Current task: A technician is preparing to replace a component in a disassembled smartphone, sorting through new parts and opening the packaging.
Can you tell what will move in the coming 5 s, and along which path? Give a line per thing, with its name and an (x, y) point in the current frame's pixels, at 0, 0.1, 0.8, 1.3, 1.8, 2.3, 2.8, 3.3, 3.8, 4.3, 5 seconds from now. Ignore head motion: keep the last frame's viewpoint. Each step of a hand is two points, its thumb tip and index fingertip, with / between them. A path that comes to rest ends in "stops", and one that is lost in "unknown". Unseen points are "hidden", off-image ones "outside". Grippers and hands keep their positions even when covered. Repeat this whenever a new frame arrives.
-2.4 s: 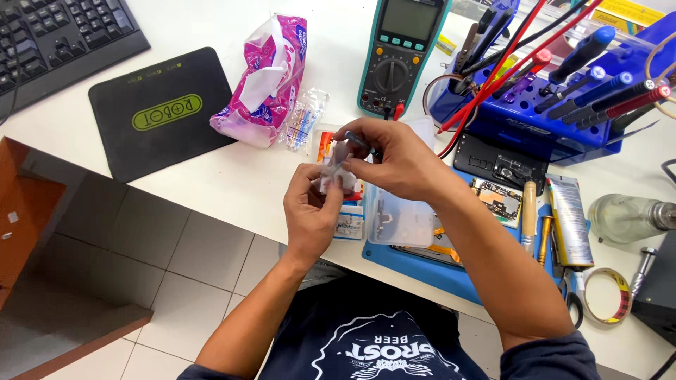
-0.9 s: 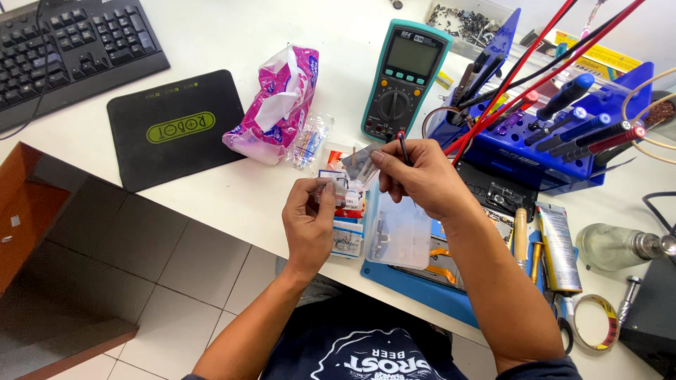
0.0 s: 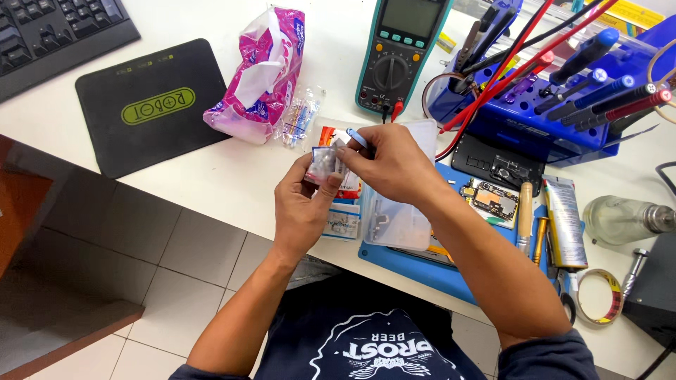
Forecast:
green-edged part packet with barcode label: hidden hidden hidden hidden hidden hidden hidden hidden (347, 171) (333, 150) (322, 162)
bunch of small silvery part packets: (324, 167) (322, 169) (296, 167) (297, 165) (294, 166) (298, 165) (299, 161) (299, 162) (298, 161) (302, 164) (304, 160)
white and red part packet: (349, 187) (349, 187) (341, 181) (340, 163) (331, 149) stops
dark blue tweezers: (358, 139) (355, 141) (347, 173) (357, 145) (343, 196) (346, 188) (354, 161) (354, 156) (359, 152) (352, 131) (341, 191)
left hand: (339, 173)/(331, 153) (344, 173)/(335, 154) (298, 171)/(299, 166) (302, 172)/(302, 164) (297, 171)/(298, 163) (299, 168)/(303, 164) (301, 168)/(305, 166) (302, 168)/(305, 165) (302, 166)/(306, 161) (308, 165)/(318, 159) (302, 171)/(312, 158)
right hand: (345, 151)/(344, 158) (343, 154)/(341, 160) (353, 185)/(345, 170) (361, 158)/(357, 155) (344, 202)/(344, 190) (352, 200)/(344, 183) (358, 170)/(347, 168) (356, 167)/(348, 169) (357, 167)/(352, 166) (341, 149)/(339, 148) (349, 177)/(355, 184)

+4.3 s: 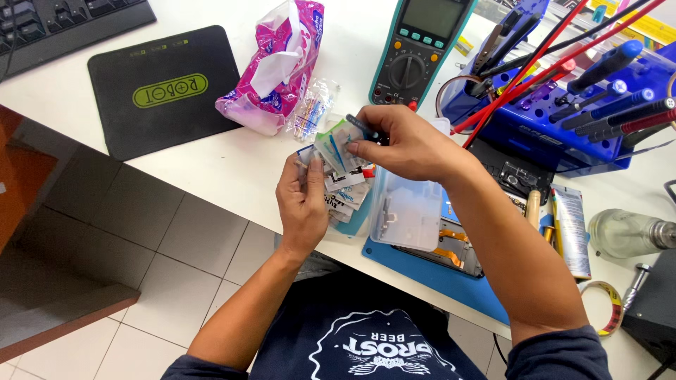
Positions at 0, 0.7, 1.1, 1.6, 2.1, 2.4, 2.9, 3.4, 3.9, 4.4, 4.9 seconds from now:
green-edged part packet with barcode label: (343, 146) (332, 157) (346, 170) (356, 177) (350, 174) stops
dark blue tweezers: (364, 128) (349, 188) (355, 205) (363, 211) stops
left hand: (318, 159)/(328, 154) (311, 165)/(322, 153) (308, 168)/(319, 152) (311, 172)/(322, 156) (316, 175)/(326, 158) (321, 176)/(324, 156) stops
right hand: (352, 146)/(350, 145) (358, 174)/(364, 181) (358, 177)/(367, 189) (373, 182)/(377, 194) (360, 183)/(367, 191) (359, 176)/(362, 184) (362, 177)/(360, 186) (359, 179)/(362, 191) stops

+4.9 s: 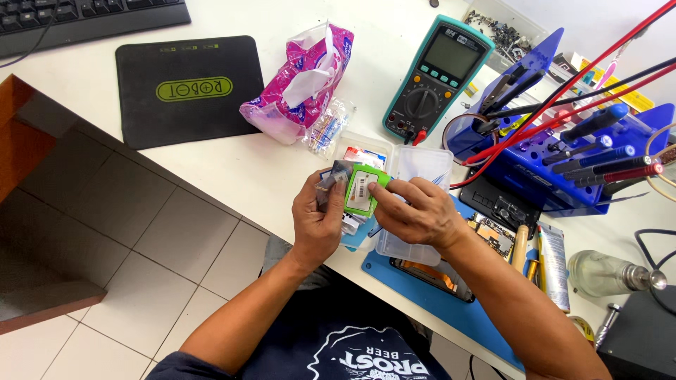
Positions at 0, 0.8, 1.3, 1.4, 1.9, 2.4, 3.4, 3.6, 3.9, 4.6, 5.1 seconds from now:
green-edged part packet with barcode label: (364, 190) (362, 180) (367, 182) (368, 183) (367, 183) (368, 185) (366, 186) (365, 186) (363, 187) (371, 184) (383, 181)
bunch of small silvery part packets: (334, 179) (343, 164) (349, 163) (349, 164) (349, 163) (350, 164) (350, 164) (350, 164) (349, 165) (352, 164) (351, 172)
dark blue tweezers: (375, 229) (366, 228) (392, 197) (393, 198) (394, 197) (395, 199) (394, 197) (395, 198) (395, 198) (389, 200) (389, 211)
left hand: (341, 188)/(343, 169) (335, 180)/(346, 164) (342, 175)/(355, 164) (342, 174)/(356, 164) (342, 173)/(356, 165) (341, 174)/(355, 165) (339, 173)/(351, 162) (340, 174)/(353, 162) (336, 177)/(351, 161) (342, 174)/(355, 166) (357, 180)/(366, 173)
right hand: (375, 197)/(376, 209) (363, 210)/(362, 206) (369, 195)/(379, 152) (369, 196)/(379, 155) (369, 196)/(381, 159) (369, 197)/(381, 162) (369, 197)/(379, 162) (367, 196)/(379, 164) (368, 197)/(379, 164) (380, 189)/(387, 187) (377, 189)/(373, 191)

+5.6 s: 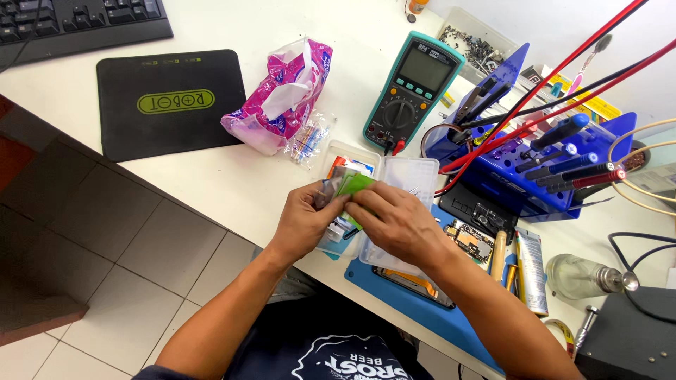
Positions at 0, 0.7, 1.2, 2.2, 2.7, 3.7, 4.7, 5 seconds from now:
clear plastic parts box with hinged lid: (370, 206) (370, 206) (370, 206) (366, 207) (350, 201) (345, 192) (349, 191) (338, 179)
green-edged part packet with barcode label: (359, 187) (419, 203) (442, 219) (432, 225) (401, 207) (348, 202) (388, 191) (495, 217)
bunch of small silvery part packets: (332, 188) (335, 194) (346, 203) (340, 190) (338, 190) hidden hidden hidden
plain green-backed part packet: (353, 185) (349, 194) (363, 214) (339, 202) (346, 209) (336, 201) (345, 205) (342, 200)
dark blue tweezers: (352, 232) (436, 236) (441, 231) (441, 237) (411, 220) (352, 209) (404, 200) (425, 213)
left hand: (343, 198)/(347, 198) (339, 202)/(338, 192) (351, 213)/(343, 192) (344, 227)/(348, 207) (339, 223)/(355, 184) (329, 202)/(322, 185) (359, 226)/(336, 182) (354, 230)/(339, 179)
right hand: (356, 208)/(348, 208) (404, 201)/(407, 185) (441, 230)/(445, 222) (429, 238)/(426, 221) (394, 217)/(390, 202) (353, 210)/(352, 206) (380, 191)/(371, 190) (483, 217)/(478, 215)

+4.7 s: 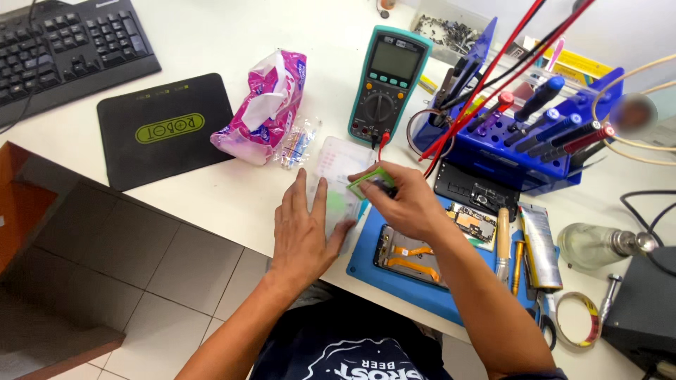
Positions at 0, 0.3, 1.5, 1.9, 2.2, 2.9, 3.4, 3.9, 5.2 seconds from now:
clear plastic parts box with hinged lid: (338, 188) (327, 178) (317, 177) stops
green-edged part packet with barcode label: (371, 182) (476, 192) (457, 208) (467, 229) (481, 236) (518, 239) (500, 238) (521, 267) (521, 231)
plain green-backed part packet: (335, 202) (333, 198) (315, 187) stops
dark blue tweezers: (384, 188) (407, 197) (497, 235) (491, 252) (489, 265) (484, 293) stops
black-handled scissors: (542, 320) (542, 320) (542, 320) (542, 320) (542, 320) (542, 320) (542, 320) (531, 312) (525, 290)
left hand: (351, 220)/(323, 181) (349, 225)/(328, 178) (451, 212)/(457, 194) (460, 229)/(464, 216) (475, 233)/(482, 224) (514, 232)/(516, 232) (499, 232)/(500, 230) (518, 260)/(517, 262) (533, 221)/(521, 227)
right hand: (362, 183)/(354, 183) (464, 193)/(458, 192) (498, 245)/(495, 224) (488, 255)/(492, 239) (487, 261)/(495, 248) (559, 278)/(553, 270) (564, 279)/(579, 269) (539, 316)/(547, 306) (519, 302)/(520, 262)

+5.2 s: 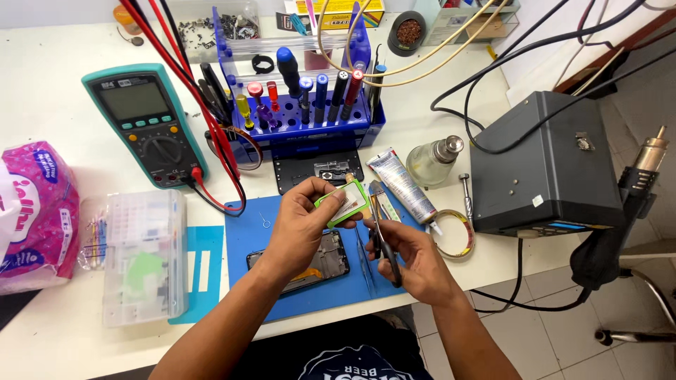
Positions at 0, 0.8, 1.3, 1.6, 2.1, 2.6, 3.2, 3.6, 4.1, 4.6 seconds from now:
green-edged part packet with barcode label: (342, 204) (337, 208) (337, 208) (337, 208) (336, 206) (336, 205) (334, 205) (335, 208) (318, 216) (314, 229)
black-handled scissors: (383, 246) (374, 245) (373, 246) (373, 245) (373, 243) (373, 242) (370, 243) (369, 245) (354, 252) (348, 261)
left hand: (343, 191)/(344, 198) (339, 197)/(339, 200) (341, 198)/(339, 202) (342, 197)/(340, 200) (341, 196)/(339, 199) (339, 194)/(339, 198) (338, 196)/(337, 199) (340, 199)/(339, 199) (324, 207)/(324, 207) (318, 222)/(318, 220)
right hand: (375, 266)/(368, 225) (371, 262)/(362, 229) (367, 262)/(358, 229) (364, 256)/(359, 229) (365, 252)/(358, 230) (366, 251)/(358, 229) (364, 252)/(356, 231) (360, 253)/(355, 232) (346, 257)/(342, 239) (338, 262)/(332, 242)

